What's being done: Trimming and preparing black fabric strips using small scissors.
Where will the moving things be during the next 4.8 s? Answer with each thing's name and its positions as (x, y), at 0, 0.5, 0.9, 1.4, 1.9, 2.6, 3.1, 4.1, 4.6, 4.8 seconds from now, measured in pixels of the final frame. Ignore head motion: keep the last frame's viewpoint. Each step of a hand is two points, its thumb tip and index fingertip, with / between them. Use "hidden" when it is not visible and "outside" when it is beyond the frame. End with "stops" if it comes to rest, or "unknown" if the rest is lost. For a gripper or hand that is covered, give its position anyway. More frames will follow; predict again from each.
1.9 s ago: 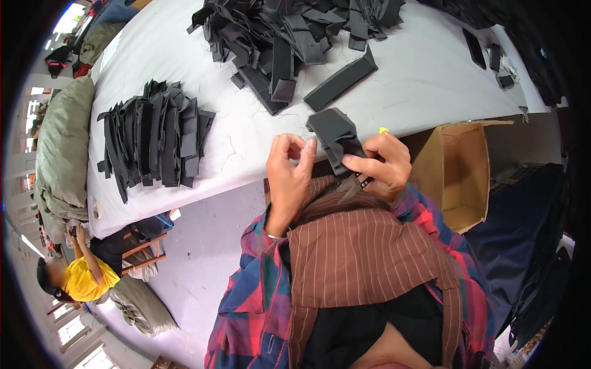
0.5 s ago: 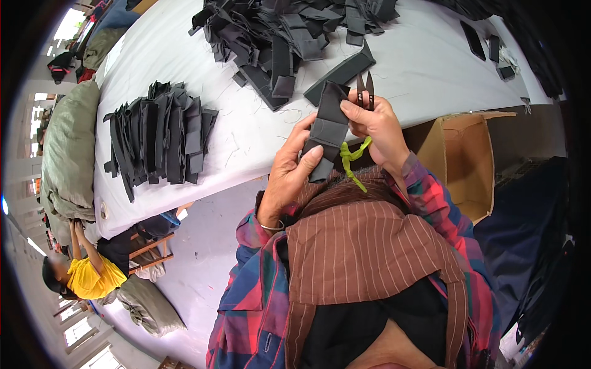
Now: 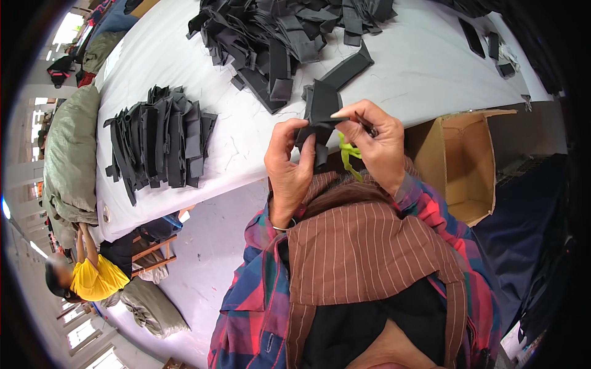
small thread snips with green ribbon: (366, 125) (373, 110) (353, 164) (339, 181) (346, 155) (341, 139) (343, 141) (323, 138) (305, 137) (305, 137)
black fabric strip: (319, 122) (326, 128) (320, 125) (298, 129) (282, 124) (280, 126) (279, 128) (276, 137) (272, 142) (272, 141)
left hand: (312, 138)/(304, 125) (327, 150)/(327, 144) (312, 144)/(306, 121) (296, 124)/(292, 118) (289, 134)/(288, 129) (298, 141)/(286, 128) (298, 144)/(283, 126) (300, 152)/(280, 131) stops
right hand: (336, 122)/(336, 119) (344, 112)/(347, 115) (349, 152)/(333, 143) (339, 169)/(331, 170) (340, 164)/(334, 153) (340, 142)/(338, 132) (342, 144)/(341, 134) (326, 144)/(325, 132) (308, 140)/(308, 133) (311, 139)/(309, 133)

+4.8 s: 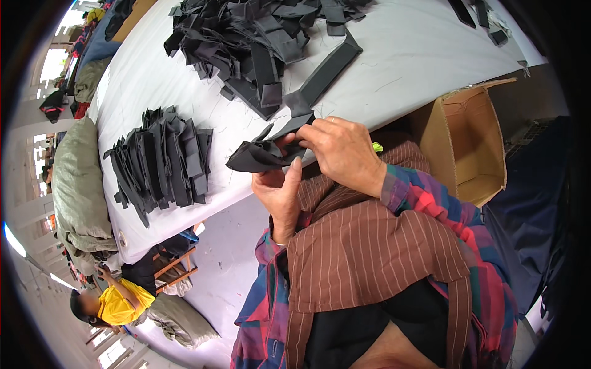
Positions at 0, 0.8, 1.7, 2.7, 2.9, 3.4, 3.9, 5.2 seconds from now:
small thread snips with green ribbon: (301, 142) (323, 120) (341, 99) (327, 149) (321, 153) (318, 139) (318, 140) (336, 131)
black fabric strip: (268, 151) (310, 149) (315, 165) (299, 144) (298, 144) (308, 148) (308, 153) (304, 148)
left hand: (300, 161)/(276, 140) (304, 140)/(280, 114) (314, 158)/(316, 135) (299, 143)/(283, 117) (299, 144)/(281, 117) (312, 150)/(295, 119) (304, 152)/(303, 135) (307, 152)/(297, 128)
right hand: (307, 143)/(304, 137) (325, 121)/(320, 113) (334, 107)/(333, 100) (333, 151)/(329, 143) (328, 154)/(324, 146) (321, 139)/(320, 132) (324, 140)/(323, 135) (329, 139)/(331, 125)

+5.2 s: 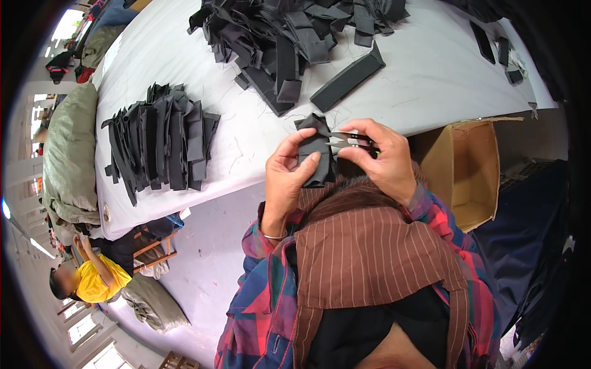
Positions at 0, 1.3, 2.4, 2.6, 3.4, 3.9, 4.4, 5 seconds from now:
small thread snips with green ribbon: (352, 140) (349, 153) (349, 140) (346, 142) (356, 149) (341, 150) (365, 131) (353, 145)
black fabric strip: (315, 150) (325, 152) (328, 169) (330, 169) (319, 161) (326, 172) (316, 158) (296, 126)
left hand: (318, 155)/(310, 129) (309, 139)/(318, 136) (317, 153)/(323, 159) (319, 152)/(325, 159) (307, 151)/(308, 147) (315, 159)/(317, 156) (304, 156)/(301, 151) (305, 160)/(296, 150)
right hand: (343, 147)/(348, 133) (341, 159)/(333, 145) (352, 143)/(345, 131) (351, 144)/(344, 133) (358, 154)/(356, 138) (349, 154)/(346, 142) (366, 136)/(356, 126) (359, 150)/(353, 137)

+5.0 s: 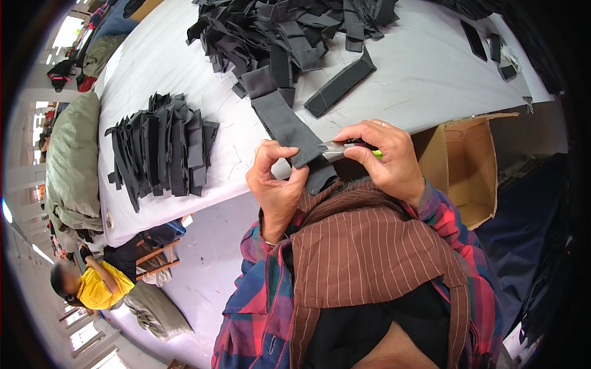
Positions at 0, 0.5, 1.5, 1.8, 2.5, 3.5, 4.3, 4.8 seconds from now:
small thread snips with green ribbon: (344, 147) (332, 154) (338, 179) (338, 181) (342, 151) (346, 135) (348, 131) (351, 141)
black fabric strip: (291, 131) (295, 129) (310, 131) (314, 130) (307, 130) (321, 134) (325, 132) (325, 140)
left hand: (300, 163)/(291, 154) (305, 162)/(298, 151) (310, 155)/(307, 144) (312, 154)/(316, 141) (320, 162)/(319, 148) (329, 176)/(329, 166) (335, 171)/(335, 154) (321, 138)/(319, 121)
right hand: (351, 151)/(344, 139) (335, 155)/(335, 147) (337, 172)/(326, 170) (339, 176)/(330, 169) (342, 154)/(344, 143) (326, 147)/(330, 114) (330, 141)/(337, 123) (334, 150)/(329, 132)

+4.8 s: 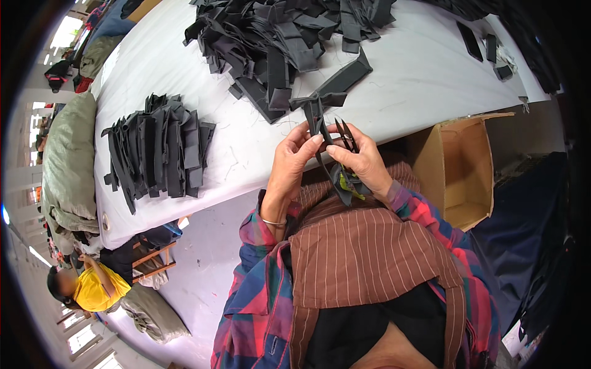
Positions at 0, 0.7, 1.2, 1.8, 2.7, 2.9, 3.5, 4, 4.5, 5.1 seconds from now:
small thread snips with green ribbon: (348, 140) (366, 132) (337, 158) (335, 150) (334, 145) (339, 141) (352, 133) (364, 125) (319, 145) (335, 142)
black fabric strip: (322, 140) (309, 145) (312, 145) (312, 138) (312, 137) (311, 139) (311, 142) (299, 168) (149, 139) hidden
left hand: (318, 137)/(316, 121) (318, 136)/(303, 123) (313, 141)/(305, 126) (313, 135)/(310, 114) (314, 137)/(312, 115) (314, 137)/(311, 117) (311, 136)/(309, 118) (293, 171)/(301, 153) (155, 148)/(129, 127) (142, 89)/(156, 68)
right hand: (331, 150)/(326, 132) (354, 137)/(355, 123) (341, 160)/(343, 154) (338, 152)/(339, 146) (335, 151)/(335, 143) (327, 152)/(331, 146) (329, 149)/(332, 146) (351, 135)/(351, 121) (326, 149)/(321, 149) (333, 149)/(328, 151)

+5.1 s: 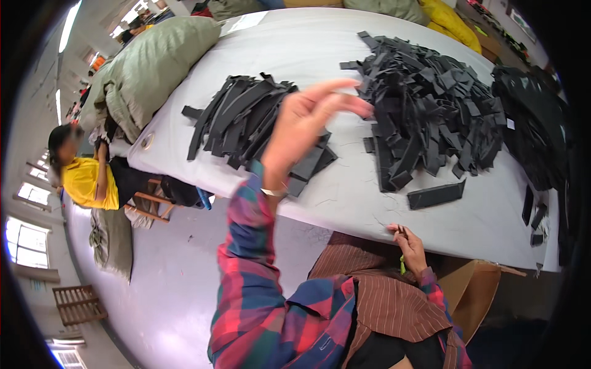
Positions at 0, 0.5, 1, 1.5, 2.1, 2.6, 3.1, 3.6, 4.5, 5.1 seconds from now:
small thread snips with green ribbon: (402, 232) (405, 240) (409, 255) (426, 254) (436, 236) (427, 251) (398, 276) (407, 271) (410, 262) (401, 256)
black fabric strip: (436, 195) (436, 195) (436, 195) (428, 196) (411, 241) (404, 216) (392, 228) (388, 239) (397, 232) (397, 227)
right hand: (398, 237)/(392, 236) (395, 244)/(386, 246) (402, 251)/(394, 254) (424, 253)/(415, 252) (427, 233)/(422, 231) (415, 247)/(419, 233) (384, 277)/(386, 262) (401, 275)/(411, 263) (410, 262)/(416, 258) (399, 257)/(406, 255)

